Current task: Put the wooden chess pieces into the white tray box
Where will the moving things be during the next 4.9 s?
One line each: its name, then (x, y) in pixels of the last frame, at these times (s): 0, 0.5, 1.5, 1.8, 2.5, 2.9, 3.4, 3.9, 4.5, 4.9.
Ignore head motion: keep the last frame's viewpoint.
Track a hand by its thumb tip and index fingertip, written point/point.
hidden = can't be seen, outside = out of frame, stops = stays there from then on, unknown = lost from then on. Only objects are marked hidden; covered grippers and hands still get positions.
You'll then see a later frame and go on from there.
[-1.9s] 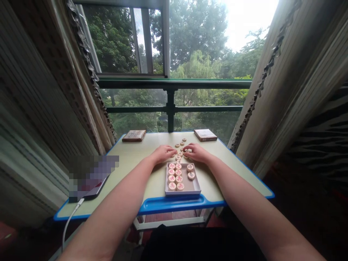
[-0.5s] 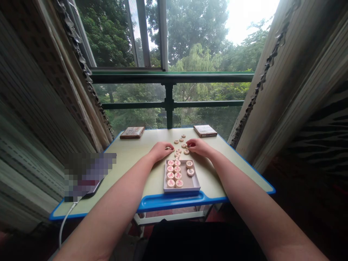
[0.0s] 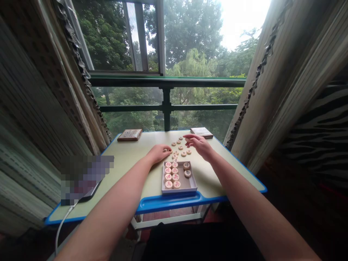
round wooden chess piece: (188, 140) (188, 149) (188, 173) stops
round wooden chess piece: hidden hidden hidden hidden hidden hidden (173, 149) (187, 153) (190, 178) (189, 184)
left hand: (171, 152)/(171, 152) (168, 150)/(168, 147) (172, 149)/(171, 146) (170, 148)/(170, 147) (171, 149)/(171, 148) (172, 149)/(172, 148) (176, 151)/(176, 146) (187, 159)/(188, 151) (184, 148)/(183, 148) (175, 139)/(175, 142)
right hand: (189, 140)/(182, 137) (197, 168)/(190, 164) (188, 174)/(187, 172) (188, 175)/(186, 174) (193, 159)/(187, 158) (187, 164)/(184, 165) (187, 159)/(186, 159) (188, 157)/(186, 153) (192, 182)/(191, 181) (192, 184)/(191, 185)

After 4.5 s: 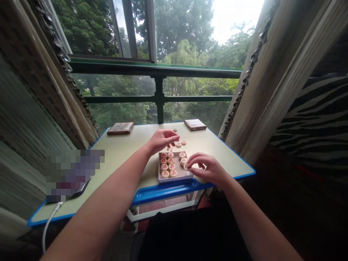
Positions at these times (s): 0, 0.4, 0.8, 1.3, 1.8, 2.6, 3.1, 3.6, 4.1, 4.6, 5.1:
round wooden chess piece: (178, 144) (178, 144) (178, 144) (178, 144) (178, 144) (181, 147) (184, 147) (184, 148) (184, 144) (185, 170) (185, 170)
left hand: (181, 137)/(179, 138) (171, 129)/(171, 132) (171, 128)/(171, 134) (169, 128)/(170, 134) (165, 131)/(166, 133) (164, 140)/(166, 141) (184, 152)/(183, 145) (184, 161)/(186, 150) (174, 143)/(175, 143) (171, 142)/(170, 141) (170, 142)/(168, 144)
right hand: (189, 169)/(188, 169) (188, 171)/(187, 173) (189, 177)/(185, 176) (186, 174)/(184, 174) (186, 173)/(184, 173) (180, 146)/(179, 147) (184, 149)/(183, 148) (183, 149)/(182, 148) (187, 146)/(186, 146) (189, 171)/(185, 168) (187, 171)/(183, 171)

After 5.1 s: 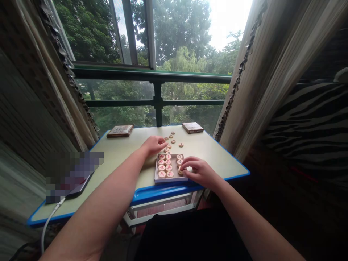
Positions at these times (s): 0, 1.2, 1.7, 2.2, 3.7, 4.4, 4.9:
left hand: (168, 143)/(165, 146) (162, 142)/(162, 144) (162, 142)/(163, 142) (162, 144)/(164, 143) (157, 143)/(163, 142) stops
right hand: (183, 171)/(179, 171) (183, 179)/(186, 174) (182, 170)/(184, 170) (179, 143)/(178, 143) (178, 145)/(182, 145) (178, 147)/(179, 144) (181, 148)/(179, 146)

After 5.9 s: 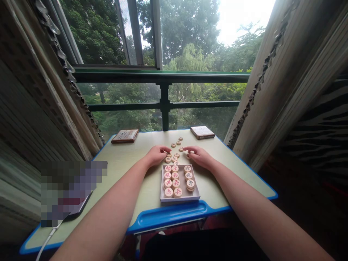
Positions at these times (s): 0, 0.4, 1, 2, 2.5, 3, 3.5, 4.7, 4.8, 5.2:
round wooden chess piece: (173, 145) (173, 145) (173, 145) (162, 147) (181, 146) (189, 147) (196, 190) (192, 192) stops
left hand: (165, 154)/(171, 151) (172, 153)/(175, 153) (168, 148)/(171, 148) (164, 149)/(163, 145) (183, 150)/(183, 144) (184, 150)/(183, 143) (191, 174)/(187, 168) (190, 185)/(184, 177) stops
right hand: (191, 154)/(182, 149) (188, 151)/(183, 150) (184, 155)/(178, 155) (184, 152)/(182, 154) (184, 151)/(183, 146) (189, 152)/(189, 148) (199, 196)/(195, 188) (197, 193)/(193, 191) stops

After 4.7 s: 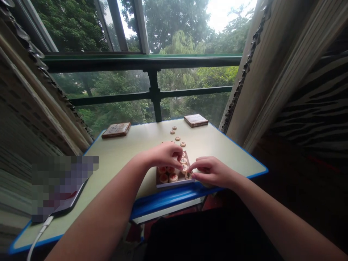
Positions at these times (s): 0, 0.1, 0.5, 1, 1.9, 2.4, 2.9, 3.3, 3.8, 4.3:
round wooden chess piece: (183, 144) (183, 144) (183, 144) (183, 144) (181, 145) (180, 144) (181, 143) (180, 143) (178, 142) (177, 142)
round wooden chess piece: hidden hidden hidden hidden (163, 149) (167, 146) (167, 143) (166, 143) (167, 143) hidden
left hand: (185, 169)/(178, 162) (184, 169)/(178, 162) (185, 169)/(178, 162) (184, 169)/(178, 162) (166, 144)/(166, 143) (169, 143)/(169, 142) (167, 142)/(168, 141) (167, 140)/(168, 140) (169, 143)/(168, 141) (171, 146)/(171, 140)
right hand: (191, 175)/(188, 174) (191, 174)/(188, 174) (192, 174)/(187, 174) (190, 176)/(186, 177) (181, 145)/(180, 144) (181, 141)/(179, 140) (179, 139)/(181, 141) (178, 141)/(180, 142) (176, 143)/(176, 141) (175, 145)/(174, 142)

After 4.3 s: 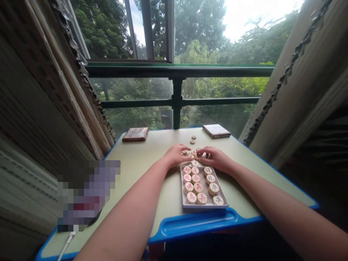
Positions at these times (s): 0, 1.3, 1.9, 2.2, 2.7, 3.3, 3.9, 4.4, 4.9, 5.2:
round wooden chess piece: hidden (195, 154) (200, 153) (200, 153) (203, 152) stops
left hand: (194, 159)/(192, 152) (184, 155)/(188, 150) (191, 158)/(192, 155) (185, 156)/(188, 149) (182, 159)/(188, 152) (185, 158)/(189, 153) (186, 159)/(188, 151) (184, 159)/(187, 148) (188, 159)/(188, 153) (188, 159)/(188, 153)
right hand: (198, 159)/(196, 155) (200, 155)/(195, 152) (203, 152)/(199, 151) (202, 153)/(198, 151) (210, 151)/(204, 147) (211, 151)/(208, 147) (210, 152)/(207, 149) (208, 153)/(209, 151) (204, 155)/(204, 153) (205, 155)/(203, 153)

